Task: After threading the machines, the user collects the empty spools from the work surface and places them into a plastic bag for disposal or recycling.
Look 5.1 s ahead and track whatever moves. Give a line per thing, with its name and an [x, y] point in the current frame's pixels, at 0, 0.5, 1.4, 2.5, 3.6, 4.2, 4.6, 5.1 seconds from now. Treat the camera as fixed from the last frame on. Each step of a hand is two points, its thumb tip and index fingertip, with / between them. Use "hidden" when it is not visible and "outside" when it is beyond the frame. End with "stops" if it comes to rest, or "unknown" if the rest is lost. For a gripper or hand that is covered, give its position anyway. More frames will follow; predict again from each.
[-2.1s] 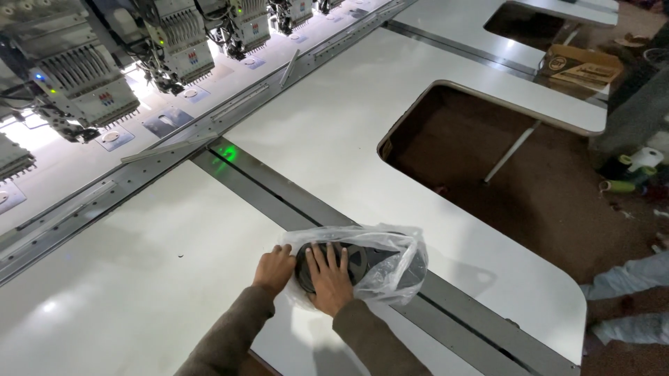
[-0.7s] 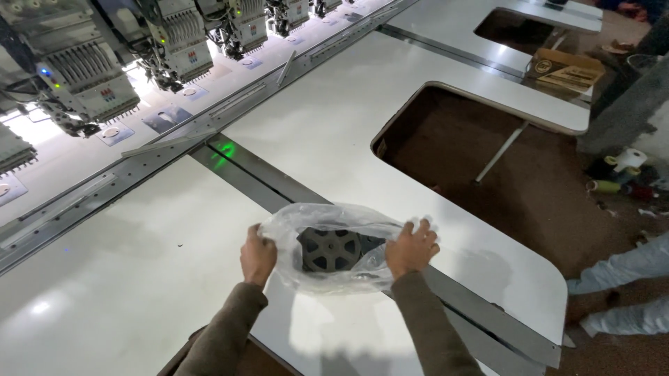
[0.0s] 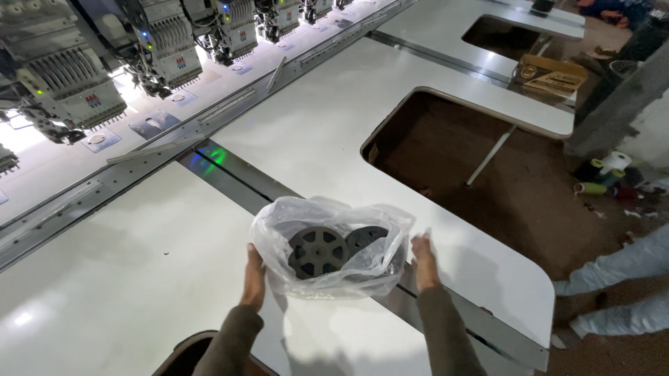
clear plastic bag: [330, 249] [339, 249] [347, 245] [339, 254] [351, 252] [352, 249] [346, 253] [346, 256]
left hand: [247, 241]/[255, 238] [267, 231]/[275, 231] [274, 234]/[274, 235] [354, 243]/[358, 243] [341, 273]/[352, 235] [343, 279]/[352, 238] [304, 246]/[294, 240] [285, 241]/[279, 239]
right hand: [430, 235]/[417, 235] [403, 239]/[398, 243] [416, 231]/[433, 232] [376, 231]/[379, 225] [405, 248]/[407, 233] [381, 242]/[406, 208] [393, 255]/[425, 238] [410, 248]/[415, 235]

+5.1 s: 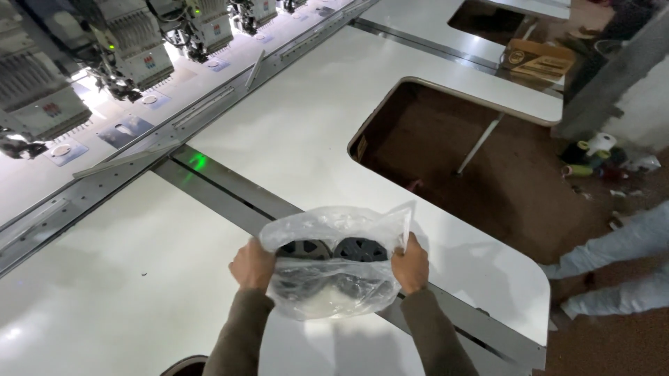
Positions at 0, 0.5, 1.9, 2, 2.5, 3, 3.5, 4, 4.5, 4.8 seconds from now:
clear plastic bag: [334, 261] [335, 270] [376, 281] [371, 277] [356, 276] [357, 278] [359, 283] [402, 297] [519, 346] [577, 355]
dark grey spoked spool stack: [303, 261] [306, 269] [347, 288] [339, 284] [327, 288] [330, 297] [328, 297] [366, 312] [486, 369] [547, 375]
black spoked spool stack: [361, 260] [364, 270] [392, 279] [388, 279] [387, 290] [389, 298] [396, 306] [434, 329] outside outside
left hand: [270, 249]/[264, 247] [296, 262]/[272, 249] [318, 317]/[325, 267] [312, 287]/[312, 268] [309, 258]/[296, 254] [332, 280]/[300, 269] [326, 275]/[324, 264] [364, 282]/[362, 274] [480, 337]/[470, 324] [534, 337]/[520, 330]
right hand: [400, 248]/[405, 234] [400, 258]/[412, 250] [438, 256]/[440, 244] [430, 282]/[440, 248] [411, 263]/[410, 262] [393, 268]/[426, 267] [402, 271]/[414, 279] [453, 296]/[446, 300] [576, 337]/[552, 331] [647, 346]/[615, 339]

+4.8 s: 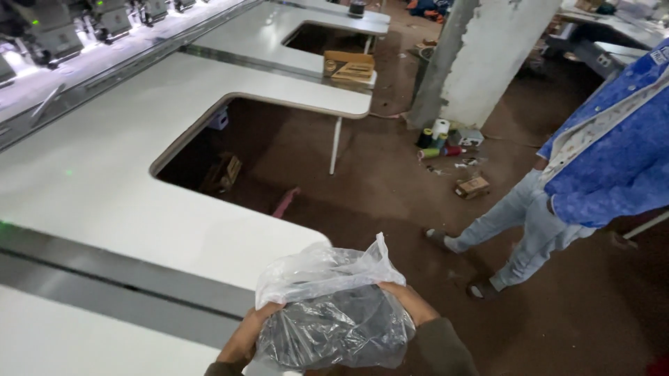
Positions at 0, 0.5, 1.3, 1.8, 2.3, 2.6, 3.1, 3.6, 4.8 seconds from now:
clear plastic bag: [330, 308] [372, 270] [413, 181] [424, 137] [416, 98] [415, 74] [396, 57] [374, 48] [331, 25]
dark grey spoked spool stack: [298, 334] [367, 267] [420, 143] [441, 96] [420, 62] [418, 37] [402, 25] [377, 13] outside
black spoked spool stack: [369, 324] [411, 282] [442, 185] [454, 133] [438, 96] [434, 71] [416, 50] [391, 39] [343, 15]
left hand: [282, 303]/[292, 301] [341, 249]/[348, 255] [397, 144]/[399, 156] [411, 106]/[412, 116] [408, 58]/[399, 54] [403, 42]/[404, 50] [388, 25]/[389, 31] [363, 20]/[364, 28] outside/[321, 7]
right hand: [377, 282]/[367, 284] [420, 248]/[410, 249] [455, 164]/[452, 178] [460, 112]/[451, 121] [444, 91]/[438, 95] [441, 53]/[438, 66] [416, 38]/[410, 45] [392, 25]/[387, 34] [345, 8]/[342, 13]

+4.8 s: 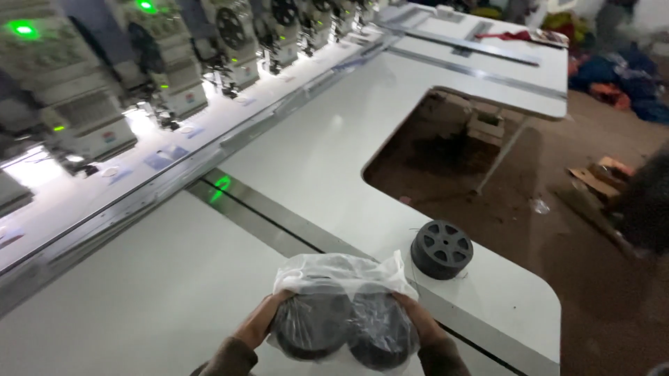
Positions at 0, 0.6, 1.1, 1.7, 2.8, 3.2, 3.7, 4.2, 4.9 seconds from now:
clear plastic bag: [343, 309] [335, 245] [344, 243] [337, 255] [345, 255] [344, 247] [347, 252] stops
dark grey spoked spool stack: [311, 320] [307, 233] [314, 234] [316, 223] stops
black spoked spool stack: [378, 328] [365, 267] [366, 265] [366, 261] [369, 257] [375, 255] [376, 261] [375, 263] [374, 266]
left hand: [293, 287]/[305, 290] [301, 220]/[307, 230] [315, 240]/[312, 203] [324, 258]/[306, 264] [367, 250]/[364, 247] [377, 245]/[376, 241] [368, 249]/[373, 245] [366, 245]/[369, 246] [376, 251]/[368, 252]
right hand: [394, 290]/[383, 295] [376, 235]/[375, 251] [384, 244]/[405, 215] [373, 267]/[385, 288] [387, 276]/[387, 266] [395, 265]/[395, 263] [399, 263]/[402, 262] [394, 268]/[403, 262] [401, 276]/[402, 278]

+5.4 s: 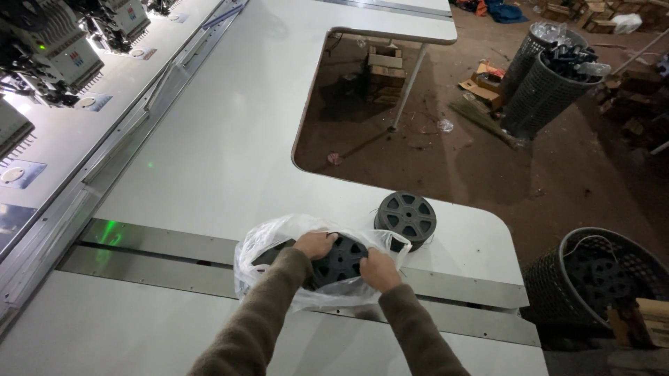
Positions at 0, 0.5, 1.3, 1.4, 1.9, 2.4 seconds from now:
left hand: [338, 234]/[329, 237] [339, 234]/[331, 238] [284, 234]/[278, 229] [279, 235]/[274, 235] [282, 234]/[275, 233] [297, 236]/[294, 241]
right hand: [363, 260]/[366, 259] [352, 255]/[363, 262] [304, 281]/[304, 285] [303, 282]/[311, 293] [304, 294]/[314, 302] [295, 301]/[298, 302]

